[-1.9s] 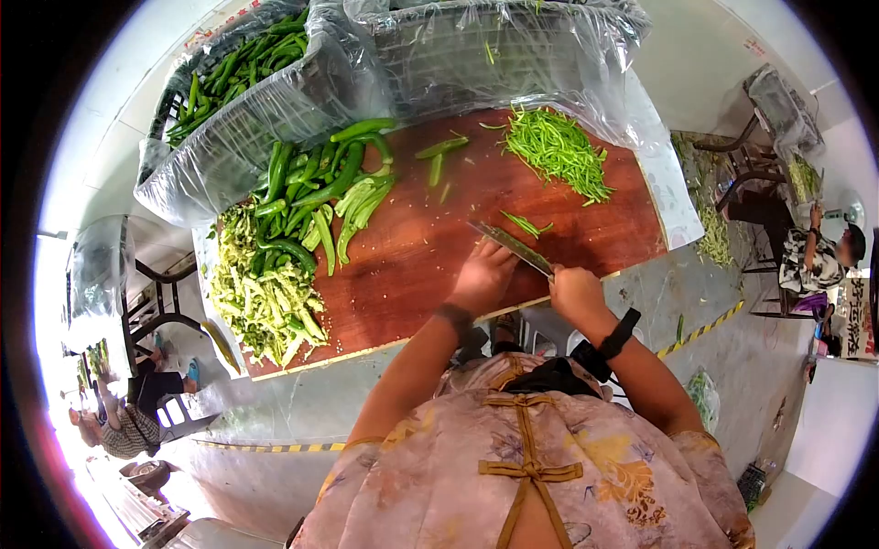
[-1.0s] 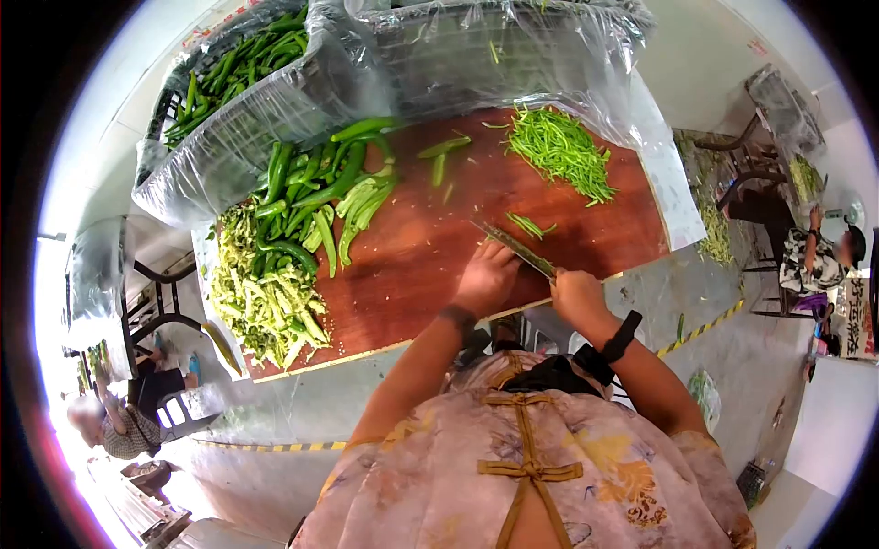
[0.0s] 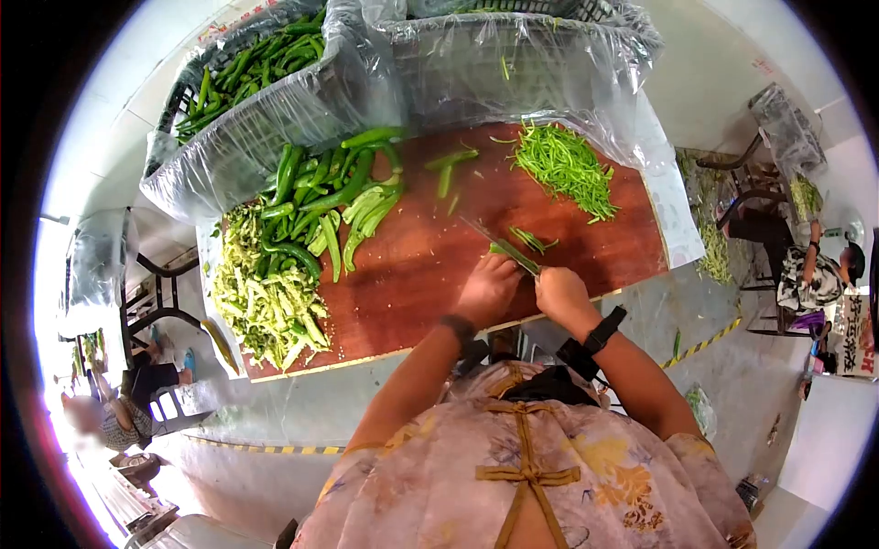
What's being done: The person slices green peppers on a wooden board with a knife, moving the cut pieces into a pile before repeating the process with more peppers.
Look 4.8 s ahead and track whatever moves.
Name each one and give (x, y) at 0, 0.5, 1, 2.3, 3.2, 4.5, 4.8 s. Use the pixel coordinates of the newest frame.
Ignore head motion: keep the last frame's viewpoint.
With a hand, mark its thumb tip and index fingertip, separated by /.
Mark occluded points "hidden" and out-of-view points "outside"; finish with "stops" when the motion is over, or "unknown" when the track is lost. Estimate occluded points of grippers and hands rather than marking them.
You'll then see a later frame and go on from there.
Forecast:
kitchen knife: (508, 250) (531, 261) (534, 248) (523, 264) (505, 229) (485, 241) (518, 263)
left hand: (514, 283)/(521, 270) (514, 283)/(525, 269) (510, 282)/(521, 270) (510, 279)/(520, 267) (507, 277)/(514, 267) (500, 269)/(506, 262) (504, 270)/(510, 263)
right hand: (537, 281)/(543, 283) (554, 296)/(559, 295) (557, 278)/(564, 276) (552, 290)/(558, 287) (536, 262)/(538, 265) (515, 266)/(522, 273) (540, 282)/(547, 286)

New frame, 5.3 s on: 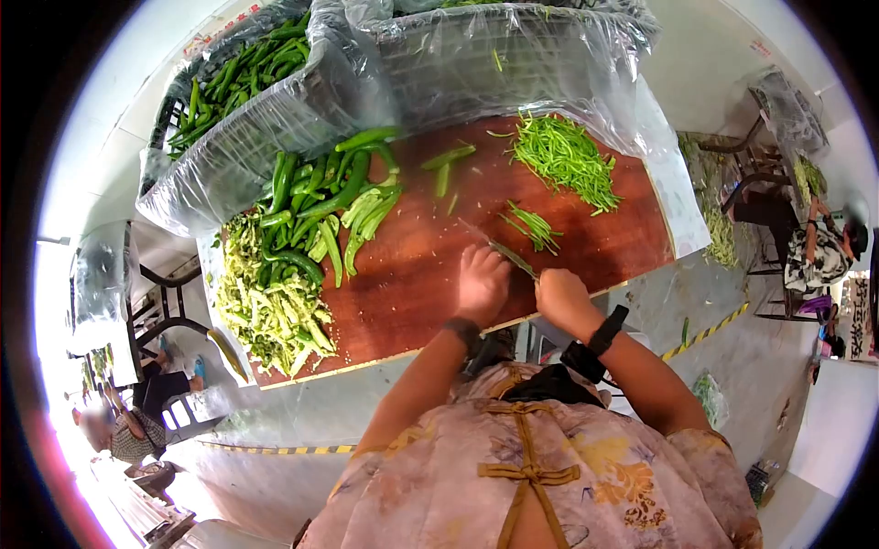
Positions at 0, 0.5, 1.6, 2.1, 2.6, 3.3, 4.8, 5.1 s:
kitchen knife: (508, 255) (515, 247) (501, 250) (501, 230) (512, 263) (514, 231) (499, 237) (512, 275)
left hand: (503, 269)/(508, 262) (504, 266)/(511, 258) (500, 265)/(500, 265) (503, 266)/(507, 260) (495, 265)/(498, 262) (498, 262)/(500, 255) (441, 264)/(440, 260) (393, 262)/(390, 255)
right hand: (535, 284)/(545, 288) (543, 279)/(551, 283) (535, 283)/(544, 288) (524, 263)/(533, 270) (542, 296)/(552, 302) (535, 266)/(545, 271) (528, 272)/(536, 279) (549, 297)/(553, 289)

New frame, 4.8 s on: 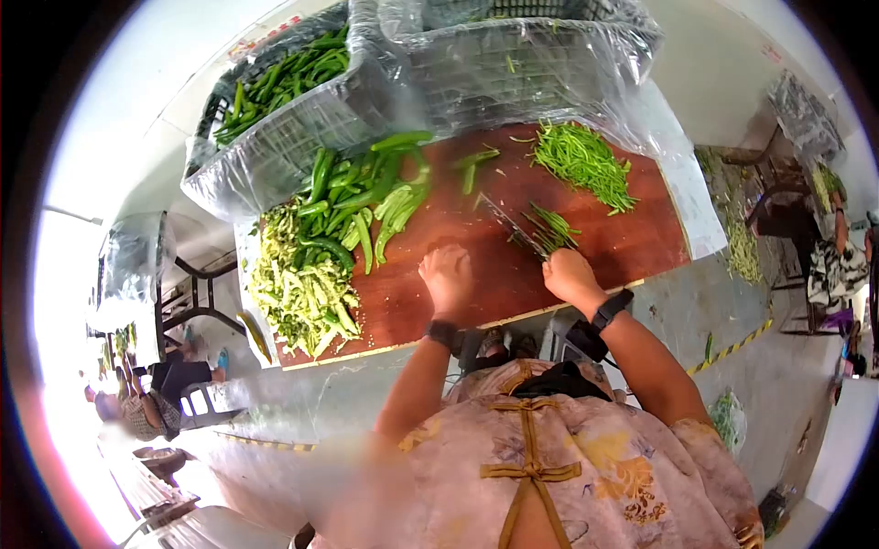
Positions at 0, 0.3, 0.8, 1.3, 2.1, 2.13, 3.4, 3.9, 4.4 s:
kitchen knife: (519, 231) (530, 267) (554, 207) (576, 171) (580, 254) (581, 254) (543, 260) (535, 253) (542, 246)
small bunch of green pepper strips: (552, 229) (552, 229) (566, 199) (564, 160) hidden hidden hidden hidden hidden
green pepper piece: hidden hidden (364, 240) (363, 230) (507, 245) (517, 246) (526, 258) (529, 254) (534, 252)
left hand: (465, 254)/(463, 250) (420, 251)/(418, 244) (399, 259)/(398, 255) (388, 244)/(376, 229) (507, 236)/(506, 229) (511, 237)/(511, 229) (533, 273)/(538, 264) stops
right hand: (546, 264)/(553, 271) (565, 288)/(569, 281) (590, 231)/(595, 226) (592, 201)/(602, 208) (597, 284)/(601, 279) (598, 285)/(601, 280) (570, 291)/(579, 289) (562, 281)/(571, 284) (566, 275)/(574, 279)

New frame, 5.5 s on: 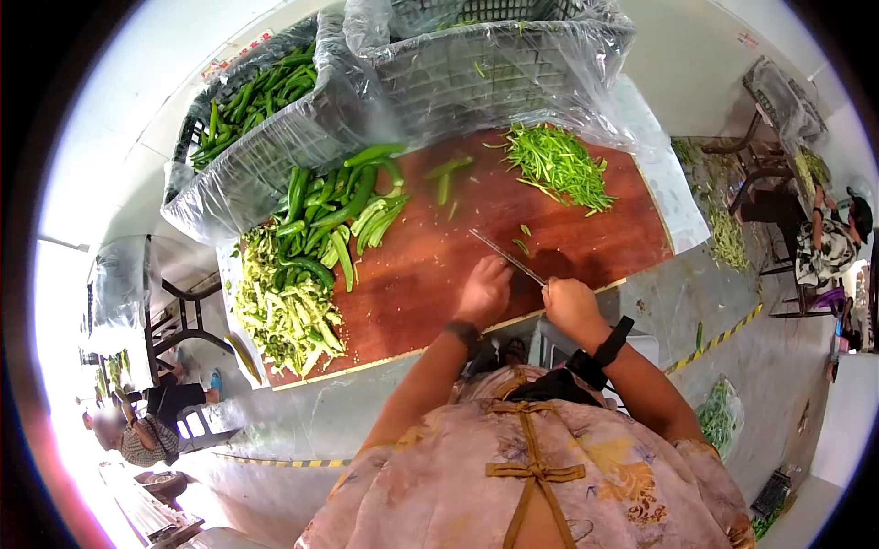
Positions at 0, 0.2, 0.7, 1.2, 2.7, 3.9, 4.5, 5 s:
right hand: (544, 289)/(553, 290) (544, 287)/(553, 289) (541, 280)/(550, 282) (530, 277)/(539, 281) (547, 280)/(556, 277) (540, 285)/(549, 286) (550, 293)/(558, 292) (537, 271)/(547, 274)

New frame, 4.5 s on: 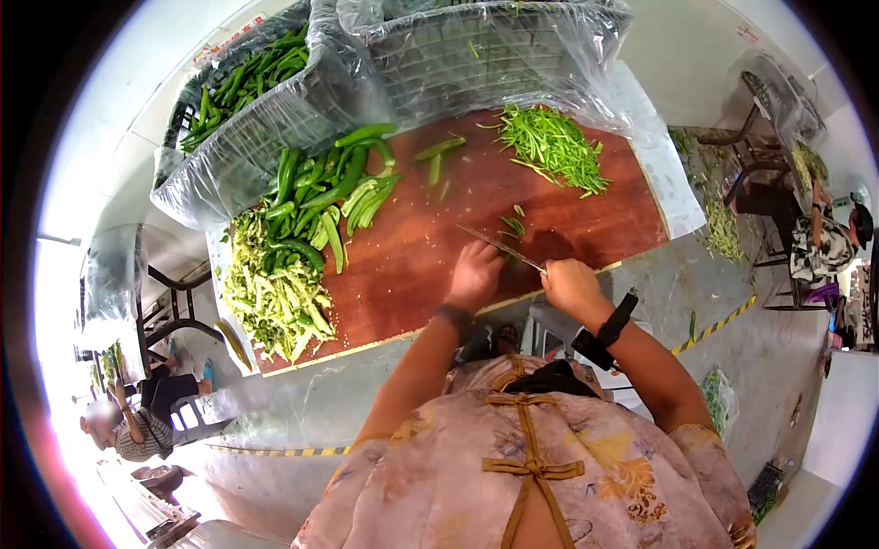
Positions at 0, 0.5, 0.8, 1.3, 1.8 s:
kitchen knife: (508, 250) (505, 230) (511, 253) (512, 239) (509, 250)
right hand: (544, 274)/(552, 274) (530, 251)/(541, 255) (546, 274)/(553, 278) (535, 260)/(546, 264) (537, 280)/(549, 282)

